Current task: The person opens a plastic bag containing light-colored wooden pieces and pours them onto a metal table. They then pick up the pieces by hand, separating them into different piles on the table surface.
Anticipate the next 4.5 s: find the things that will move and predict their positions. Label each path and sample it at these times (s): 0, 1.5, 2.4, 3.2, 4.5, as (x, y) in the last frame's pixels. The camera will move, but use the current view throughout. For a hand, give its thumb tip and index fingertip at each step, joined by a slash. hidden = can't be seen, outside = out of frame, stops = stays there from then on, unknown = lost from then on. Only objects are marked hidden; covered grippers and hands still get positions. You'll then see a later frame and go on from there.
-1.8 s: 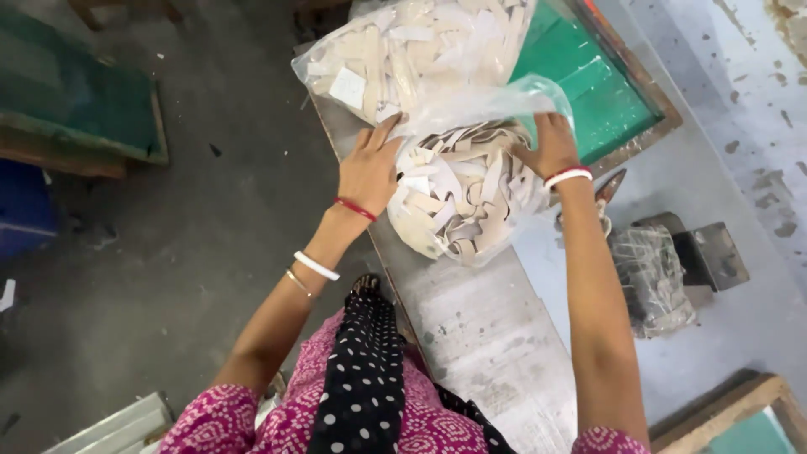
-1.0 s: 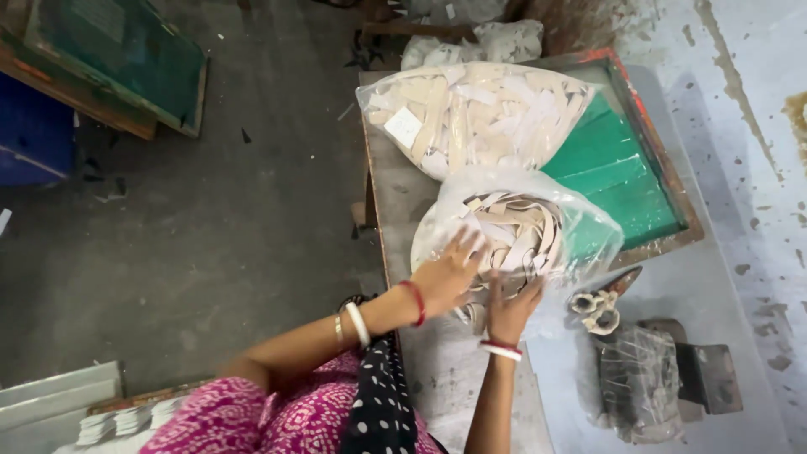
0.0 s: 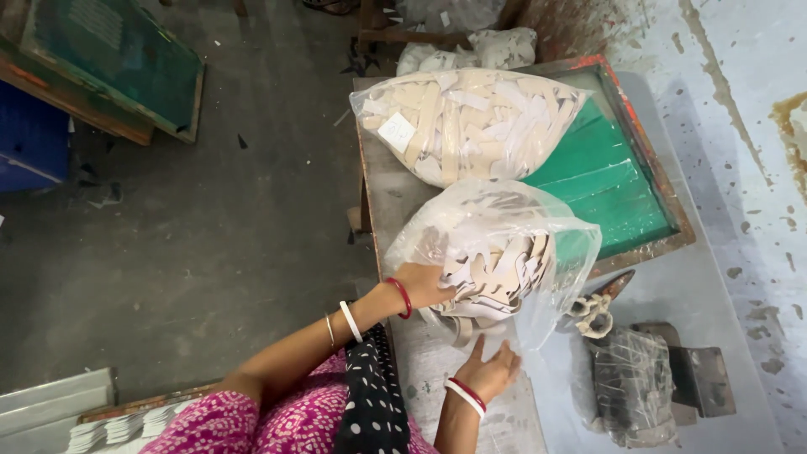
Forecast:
left hand: (454, 291)/(450, 263) (448, 272)/(435, 235) (450, 261)/(437, 229) (461, 276)/(454, 228) (439, 294)/(450, 251)
right hand: (506, 343)/(519, 346) (507, 296)/(491, 288) (482, 285)/(526, 289) (495, 290)/(515, 287) (490, 313)/(538, 324)

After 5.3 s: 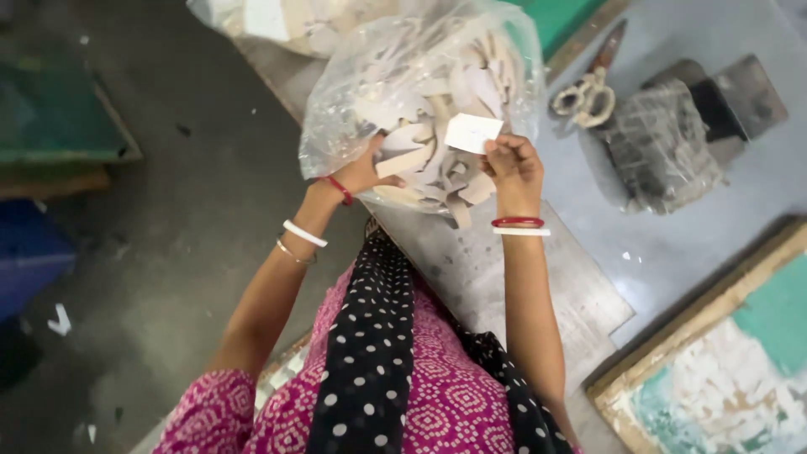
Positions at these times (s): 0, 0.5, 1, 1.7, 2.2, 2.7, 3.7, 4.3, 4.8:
small white paper label: (473, 132) (520, 155) (742, 123) (712, 131) stops
left hand: (404, 188)/(388, 134) (405, 185)/(383, 134) (411, 185)/(384, 139) (405, 167)/(405, 149) (398, 214)/(389, 170) (432, 190)/(403, 165) (455, 172)/(442, 157) (459, 191)/(449, 176) (457, 193)/(439, 179)
right hand: (494, 142)/(499, 141) (538, 177)/(546, 167) (763, 135)/(762, 125) (496, 197)/(507, 181) (490, 149)/(515, 135) (502, 186)/(514, 172) (482, 170)/(507, 161) (470, 181)/(503, 174) (467, 183)/(505, 173)

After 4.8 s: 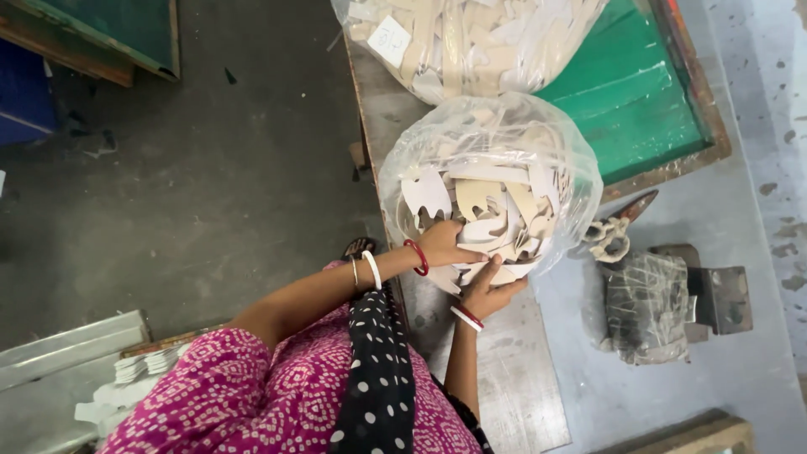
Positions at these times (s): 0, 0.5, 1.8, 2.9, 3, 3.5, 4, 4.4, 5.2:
open clear plastic bag of cut pieces: (489, 187) (516, 186) (502, 186) (487, 248) (481, 243) (478, 212) (486, 238) stops
bunch of beige and white cut pieces: hidden (531, 218) (508, 229) (552, 406) (555, 407) (555, 391) (560, 401) (578, 377) (592, 379)
left hand: (483, 260)/(467, 240) (520, 246)/(506, 230) (497, 212)/(490, 219) (491, 345)/(519, 316) (492, 325)/(521, 299) (489, 268)/(519, 254) (503, 341)/(536, 311) (518, 350)/(536, 326) (518, 390)/(519, 358)
right hand: (498, 256)/(529, 263) (535, 246)/(569, 249) (530, 220)/(547, 218) (569, 439)/(583, 440) (571, 441)/(585, 440) (566, 417)/(578, 415) (578, 452)/outside (533, 387)/(596, 393) (539, 405)/(592, 420)

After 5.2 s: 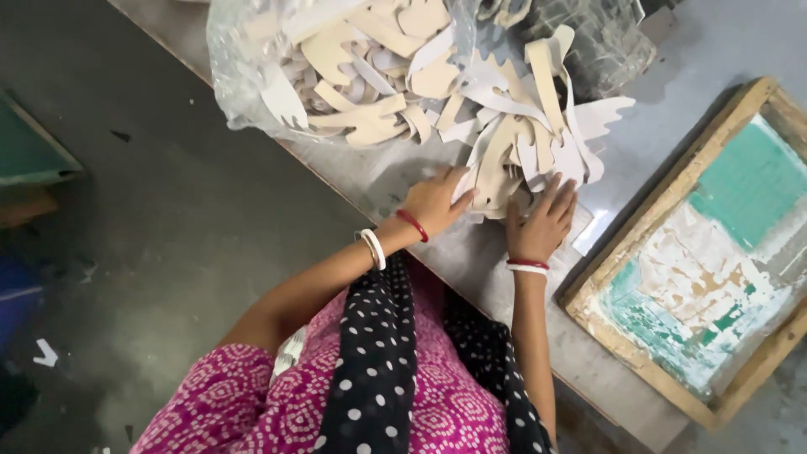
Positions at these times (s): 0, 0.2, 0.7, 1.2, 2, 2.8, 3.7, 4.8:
bunch of beige and white cut pieces: (530, 132) (528, 128) (528, 129) (521, 131) (487, 183) stops
wooden screen frame with white and green patches: (709, 252) (709, 252) (709, 252) (709, 252) (709, 252) (728, 256) (777, 233) (714, 290)
beige wing-shaped piece with strap: hidden hidden hidden (494, 165) (424, 173) (437, 196) (380, 226) (370, 230)
left hand: (474, 194)/(462, 167) (479, 190)/(466, 158) (498, 220)/(486, 210) (456, 254)/(450, 251) (427, 184)/(442, 192) (441, 201)/(448, 214) (387, 230)/(396, 245) (391, 234)/(409, 236)
right hand: (509, 196)/(560, 172) (525, 182)/(543, 146) (559, 166)/(550, 127) (502, 217)/(503, 195) (458, 259)/(452, 236) (587, 344)/(630, 324) (637, 300)/(676, 286) (547, 262)/(561, 249)

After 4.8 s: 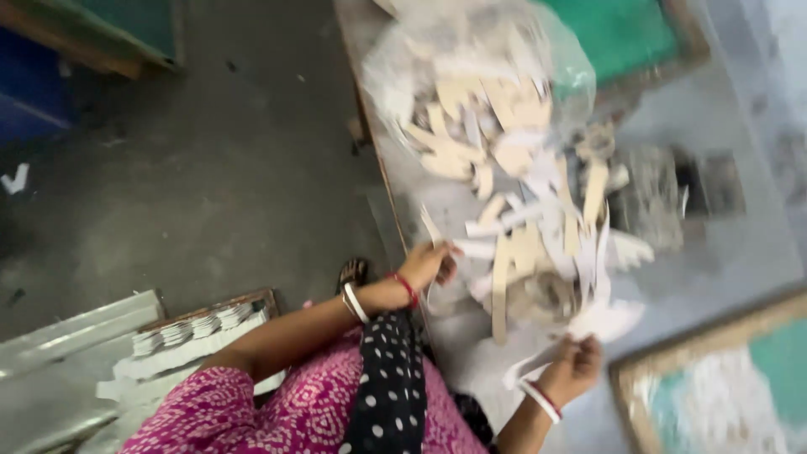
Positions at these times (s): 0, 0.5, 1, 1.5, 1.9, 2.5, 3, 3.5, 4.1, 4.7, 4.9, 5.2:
beige wing-shaped piece with strap: (432, 230) (443, 228) (448, 235) (448, 233) (442, 239) (458, 254) (478, 261) (517, 283) (611, 379) (613, 368) stops
beige wing-shaped piece with strap: (605, 322) (585, 377) (585, 378) (585, 378) (585, 378) (585, 378) (585, 378) (585, 378) hidden hidden hidden hidden
beige wing-shaped piece with strap: (520, 250) (520, 250) (521, 254) (507, 276) (509, 272) (482, 260) (495, 272) (606, 407) (582, 404) (588, 396) (587, 397) (580, 398)
left hand: (448, 242)/(460, 254) (463, 245)/(461, 258) (461, 253)/(470, 262) (450, 235)/(444, 266) (453, 247)/(454, 272) (481, 269)/(484, 286) (483, 270)/(470, 288) (547, 282)/(535, 294) (575, 369)/(578, 373) (574, 370)/(585, 366) (575, 374)/(582, 370) (577, 372)/(577, 372)
right hand: (570, 338)/(587, 334) (555, 397)/(574, 389) (515, 277)/(522, 268) (489, 309)/(494, 301) (496, 309)/(502, 312) (472, 303)/(480, 288) (470, 316)/(477, 302) (587, 433)/(606, 419) (527, 427)/(564, 412) (542, 412)/(570, 402) (548, 429)/(579, 413) (529, 452)/(549, 432)

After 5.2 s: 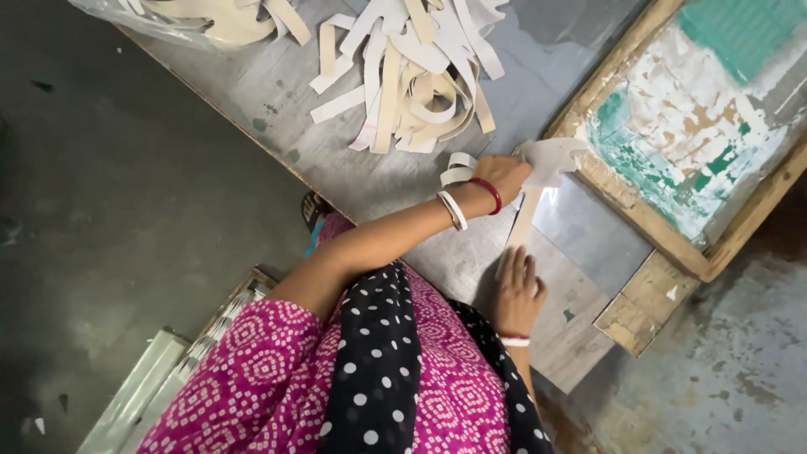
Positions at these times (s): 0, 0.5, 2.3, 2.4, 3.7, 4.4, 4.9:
beige wing-shaped piece with strap: (550, 159) (546, 147) (456, 155) (428, 163) (273, 130) (307, 134) (338, 142)
beige wing-shaped piece with strap: hidden hidden hidden hidden (474, 19) (569, 70) (539, 206)
left hand: (518, 180)/(519, 180) (519, 182)/(521, 171) (473, 118)/(478, 159) (437, 120)/(440, 163) (293, 123)/(314, 142) (336, 134)/(356, 154) (368, 145)/(381, 163)
right hand: (509, 275)/(517, 248) (513, 235)/(530, 225) (505, 194)/(508, 175) (468, 197)/(469, 177) (480, 69)/(497, 56) (599, 151)/(591, 150) (486, 172)/(502, 153)

